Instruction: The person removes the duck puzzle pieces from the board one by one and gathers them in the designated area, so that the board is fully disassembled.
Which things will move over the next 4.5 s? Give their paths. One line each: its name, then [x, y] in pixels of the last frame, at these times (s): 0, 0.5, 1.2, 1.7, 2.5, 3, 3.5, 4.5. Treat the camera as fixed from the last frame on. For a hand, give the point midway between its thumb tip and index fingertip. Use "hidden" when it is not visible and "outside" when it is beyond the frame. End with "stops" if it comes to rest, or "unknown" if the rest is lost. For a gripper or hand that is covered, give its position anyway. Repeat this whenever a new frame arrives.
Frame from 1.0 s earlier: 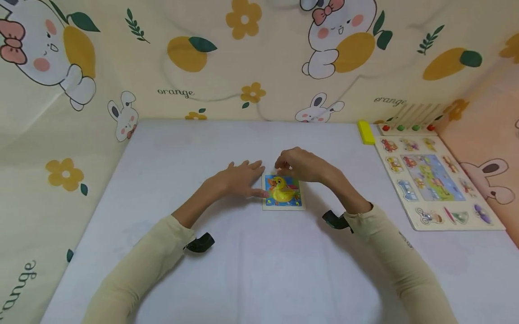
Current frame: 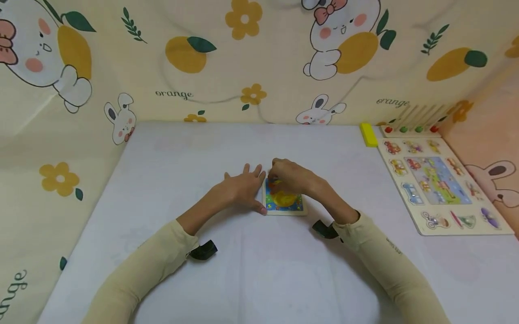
blue corner puzzle piece with orange beak: [272, 184] [272, 183] [274, 174] [315, 166] [317, 170] stops
right hand: [275, 188] [275, 186] [280, 172] [320, 162] [319, 171] [319, 170] [307, 165] [284, 188]

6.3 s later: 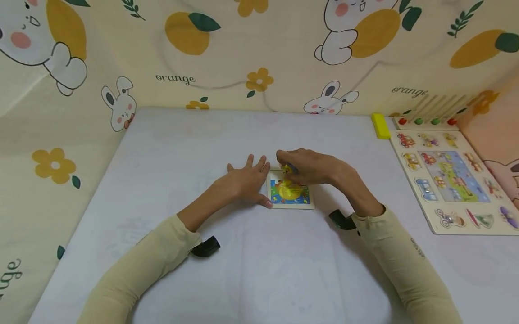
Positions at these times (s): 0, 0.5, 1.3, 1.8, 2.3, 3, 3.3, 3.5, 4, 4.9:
duck head puzzle piece: [289, 169] [322, 151] [337, 165] [337, 165] [337, 165] hidden hidden hidden hidden hidden
right hand: [289, 175] [322, 156] [342, 168] [341, 167] [340, 163] [317, 165] [305, 174] [299, 180] stops

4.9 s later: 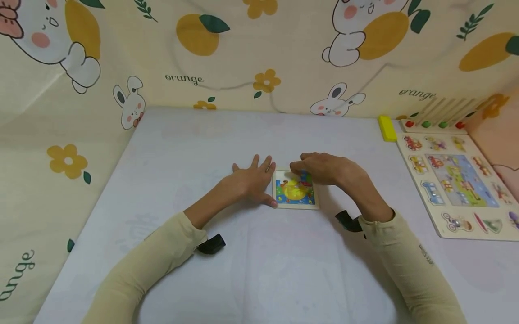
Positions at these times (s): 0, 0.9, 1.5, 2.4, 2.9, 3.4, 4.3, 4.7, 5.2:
blue corner puzzle piece with green leaf: [307, 178] [306, 176] [306, 174] [322, 164] [363, 157] [359, 165] stops
right hand: [307, 178] [307, 185] [304, 184] [318, 169] [361, 165] [360, 167] [359, 162] [338, 160] [308, 173]

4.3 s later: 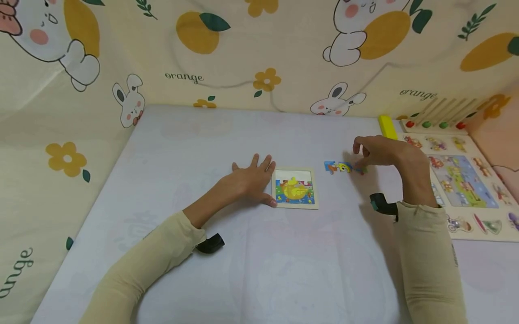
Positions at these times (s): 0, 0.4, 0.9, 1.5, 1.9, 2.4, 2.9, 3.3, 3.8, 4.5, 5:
blue and orange edge puzzle piece: [281, 186] [281, 186] [281, 186] [281, 185] [281, 185] [282, 184] [304, 166] [337, 172] [333, 182] [333, 178] [332, 176]
right hand: [359, 162] [338, 159] [308, 173] [288, 189] [289, 191] [286, 192] [308, 171] [343, 180] [343, 183] [342, 179] [342, 178]

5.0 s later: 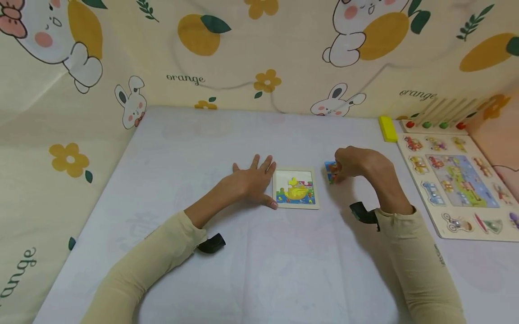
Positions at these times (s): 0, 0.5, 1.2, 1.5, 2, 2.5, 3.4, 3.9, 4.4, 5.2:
yellow duck body puzzle piece: [295, 187] [295, 187] [295, 185] [295, 183] [302, 175] [351, 180] [347, 179] [347, 180] [347, 180] hidden
right hand: [342, 178] [313, 179] [299, 190] [298, 186] [308, 173] [356, 171] [352, 174] [356, 178] [354, 177] [315, 183]

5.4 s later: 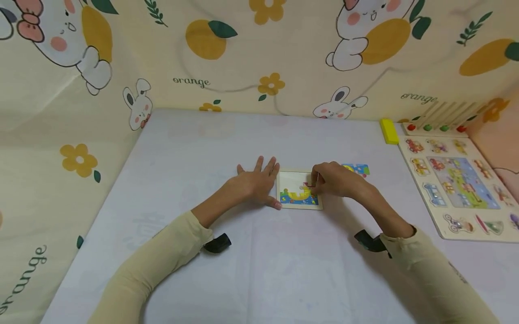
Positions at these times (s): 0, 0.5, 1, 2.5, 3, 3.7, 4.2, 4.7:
pink duck tail puzzle piece: [310, 187] [309, 183] [310, 183] [317, 175] [365, 172] [365, 180] [364, 179] hidden
right hand: [316, 190] [318, 188] [319, 183] [326, 179] [374, 172] [372, 183] [370, 182] [342, 176]

